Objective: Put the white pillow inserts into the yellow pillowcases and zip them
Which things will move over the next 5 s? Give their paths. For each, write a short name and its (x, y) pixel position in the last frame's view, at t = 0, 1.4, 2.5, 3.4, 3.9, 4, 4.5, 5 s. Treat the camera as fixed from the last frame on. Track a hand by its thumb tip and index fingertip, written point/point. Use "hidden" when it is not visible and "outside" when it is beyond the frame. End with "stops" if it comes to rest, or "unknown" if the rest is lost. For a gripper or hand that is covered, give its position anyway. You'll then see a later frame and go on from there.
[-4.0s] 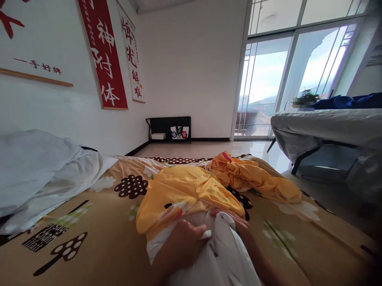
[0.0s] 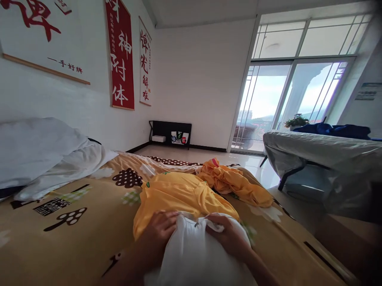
white pillow insert: (197, 250) (191, 249) (200, 238) (204, 240) (201, 240) (202, 243) (203, 247) (200, 243)
yellow cartoon pillowcase: (179, 197) (179, 191) (177, 188) (177, 190) (180, 190) (180, 190) (178, 193) (181, 188)
right hand: (206, 226)/(205, 219) (202, 222)/(193, 219) (212, 205)/(211, 210) (212, 208)/(211, 209) (195, 249)/(197, 224) (192, 242)/(192, 224) (191, 228)/(193, 220) (196, 221)/(201, 210)

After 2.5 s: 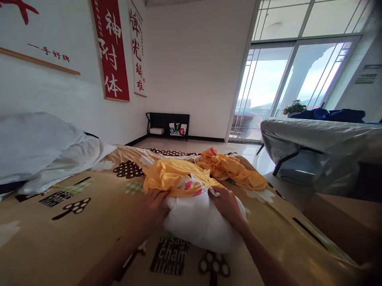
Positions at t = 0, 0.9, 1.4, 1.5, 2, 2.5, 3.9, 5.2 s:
white pillow insert: (198, 218) (202, 220) (199, 220) (200, 223) (201, 226) (198, 222) (208, 231) (164, 263)
yellow cartoon pillowcase: (176, 176) (176, 180) (179, 180) (180, 181) (178, 183) (181, 178) (175, 187) (161, 194)
left hand: (165, 206)/(168, 195) (178, 204)/(180, 194) (171, 203)/(172, 208) (173, 203)/(173, 211) (172, 222)/(174, 224) (161, 204)/(164, 210) (192, 208)/(194, 209) (155, 220)/(159, 213)
right hand: (210, 190)/(208, 194) (209, 192)/(208, 193) (194, 228)/(195, 207) (191, 223)/(190, 207) (189, 211)/(191, 204) (194, 205)/(199, 195) unknown

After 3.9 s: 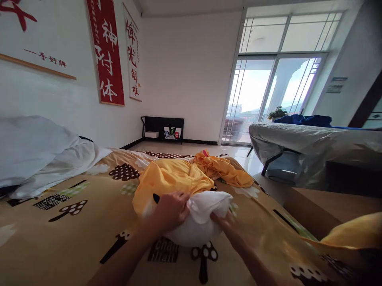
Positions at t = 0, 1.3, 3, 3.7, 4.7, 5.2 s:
white pillow insert: (198, 218) (160, 245) (117, 179) (163, 191) (142, 205) (177, 202)
yellow cartoon pillowcase: (170, 183) (157, 190) (162, 141) (174, 175) (158, 171) (213, 224)
left hand: (185, 200)/(186, 201) (153, 214)/(155, 208) (192, 135)/(194, 146) (142, 173)/(142, 175) (95, 209)/(91, 219) (133, 200)/(133, 205)

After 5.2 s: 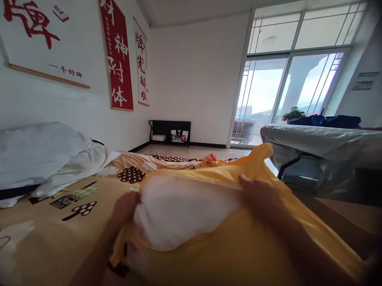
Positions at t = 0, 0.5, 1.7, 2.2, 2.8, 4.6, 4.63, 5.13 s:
white pillow insert: (182, 208) (189, 195) hidden (178, 242) (176, 218) (179, 195) (180, 194) (185, 199)
yellow cartoon pillowcase: (221, 234) (211, 230) (209, 216) (201, 198) (202, 185) (203, 189) (203, 192) (196, 187)
left hand: (138, 204)/(138, 208) (145, 178)/(145, 182) (162, 178)/(158, 181) (127, 131)/(122, 140) (137, 136)/(137, 144) (152, 190)/(153, 195) (153, 191)/(154, 196) (146, 192)/(149, 193)
right hand: (244, 194)/(240, 192) (257, 181)/(251, 178) (306, 190)/(300, 185) (293, 152)/(290, 157) (268, 154)/(267, 159) (194, 185)/(191, 184) (199, 183)/(197, 182) (230, 182)/(230, 182)

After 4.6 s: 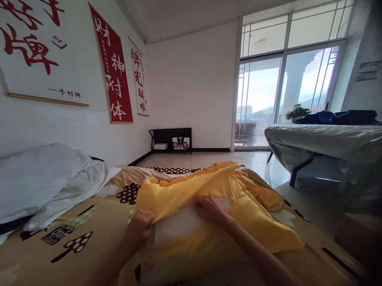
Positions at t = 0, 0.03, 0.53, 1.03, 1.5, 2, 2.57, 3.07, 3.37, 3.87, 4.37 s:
white pillow insert: (182, 224) (183, 222) (189, 228) (178, 194) (174, 233) (165, 218) (171, 238) (172, 231) (172, 227) (176, 226) (164, 184)
yellow cartoon pillowcase: (209, 214) (210, 218) (201, 211) (197, 223) (197, 265) (183, 274) outside (177, 281) (174, 282) (187, 264) (173, 237)
left hand: (150, 220)/(152, 227) (151, 221)/(153, 227) (143, 223)/(147, 223) (132, 191)/(132, 200) (127, 242)/(132, 235) (132, 217)/(121, 229) (139, 240)/(130, 252) (108, 191)/(107, 203) (126, 220)/(123, 227) (129, 219)/(131, 216) (110, 180)/(111, 185)
right hand: (199, 209)/(195, 208) (204, 206)/(201, 204) (240, 201)/(240, 201) (243, 178)/(236, 168) (236, 220)/(230, 212) (225, 229)/(232, 239) (215, 232)/(225, 244) (242, 208)/(255, 219) (228, 234)/(241, 245) (238, 231)/(240, 226) (251, 184)/(247, 180)

